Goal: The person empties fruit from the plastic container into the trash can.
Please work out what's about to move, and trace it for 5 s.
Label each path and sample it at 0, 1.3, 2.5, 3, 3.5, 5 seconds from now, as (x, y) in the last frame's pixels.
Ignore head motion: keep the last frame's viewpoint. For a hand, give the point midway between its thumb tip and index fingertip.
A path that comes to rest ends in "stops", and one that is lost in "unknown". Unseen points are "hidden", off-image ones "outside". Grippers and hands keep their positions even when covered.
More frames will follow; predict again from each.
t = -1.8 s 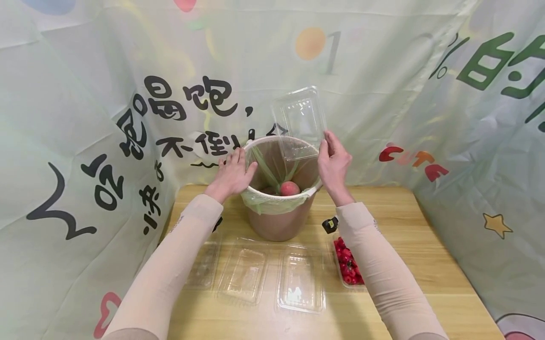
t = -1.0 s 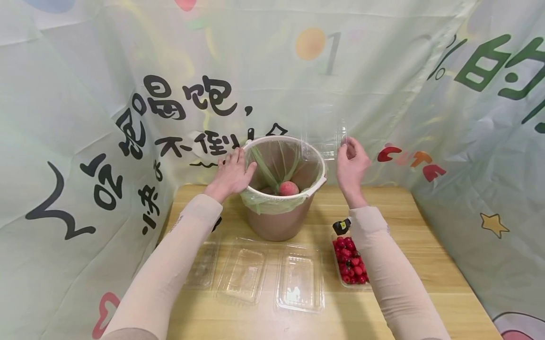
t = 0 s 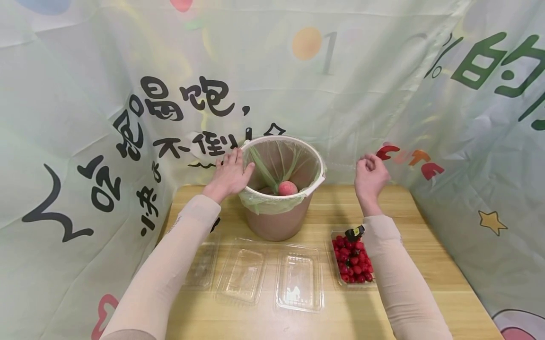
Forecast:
empty clear plastic container: (347, 139) (348, 161) (342, 190) (340, 198) (337, 204) (338, 209)
right hand: (370, 156) (368, 177) (363, 199) (362, 205) (362, 211) (363, 215)

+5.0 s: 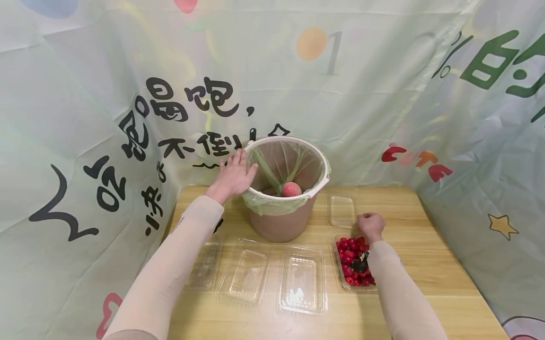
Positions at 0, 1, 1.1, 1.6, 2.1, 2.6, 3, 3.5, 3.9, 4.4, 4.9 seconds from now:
clear plastic cherry container: (356, 262) (356, 262) (356, 262) (356, 262) (356, 262) (357, 262) (357, 261) (356, 261) (360, 258) (366, 241) (368, 221)
bunch of red cherries: (354, 263) (354, 263) (354, 263) (354, 263) (354, 263) (357, 262) (358, 261) (357, 261) (360, 257) (367, 239) (369, 220)
right hand: (368, 217) (376, 230) (379, 232) (386, 247) (383, 253) (379, 249) (379, 249) (380, 251) (385, 248) (392, 232) (396, 212)

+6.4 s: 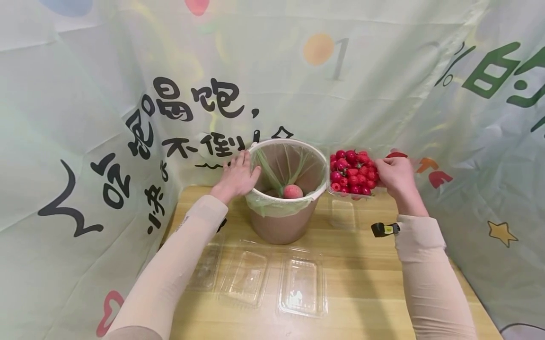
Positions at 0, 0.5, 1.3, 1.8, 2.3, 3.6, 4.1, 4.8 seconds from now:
clear plastic cherry container: (353, 174) (331, 165) (304, 160) (296, 157) (295, 156) (294, 156) (295, 156) (294, 152)
bunch of red cherries: (353, 173) (331, 164) (305, 160) (296, 158) (295, 157) stops
right hand: (379, 168) (355, 155) (330, 150) (325, 151) (323, 150) (318, 141) stops

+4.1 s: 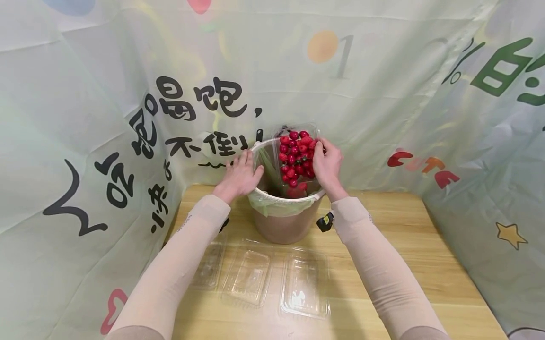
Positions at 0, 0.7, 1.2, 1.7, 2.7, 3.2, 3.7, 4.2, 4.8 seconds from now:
clear plastic cherry container: (298, 156) (297, 151) (298, 149) (298, 147) (298, 148) (296, 148) (296, 149) (297, 148) (300, 144)

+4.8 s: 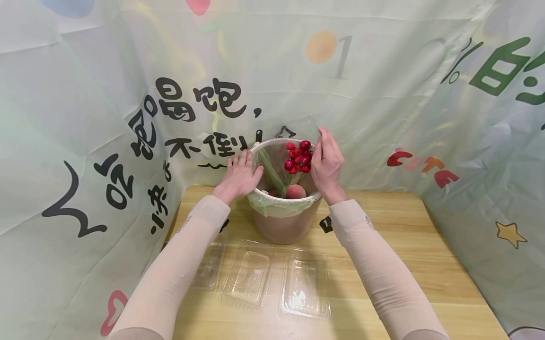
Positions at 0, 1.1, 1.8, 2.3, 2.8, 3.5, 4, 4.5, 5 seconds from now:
clear plastic cherry container: (299, 144) (305, 140) (320, 137) (354, 138) (371, 152) (378, 176) (371, 205) (365, 229) (362, 241)
bunch of red cherries: (299, 158) (266, 193) stops
right hand: (324, 132) (329, 128) (347, 125) (376, 131) (398, 147) (402, 170) (395, 197) (391, 221) (387, 235)

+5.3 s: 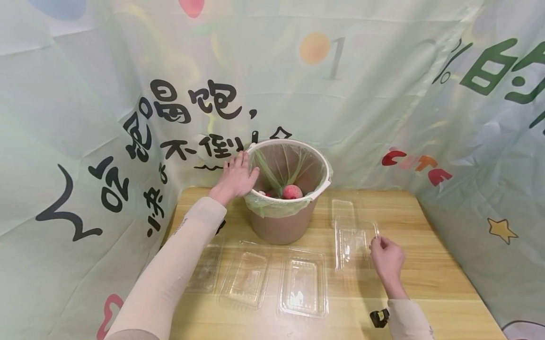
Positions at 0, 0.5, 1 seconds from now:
clear plastic cherry container: (357, 246) (354, 256) (352, 260)
right hand: (381, 239) (379, 248) (377, 253)

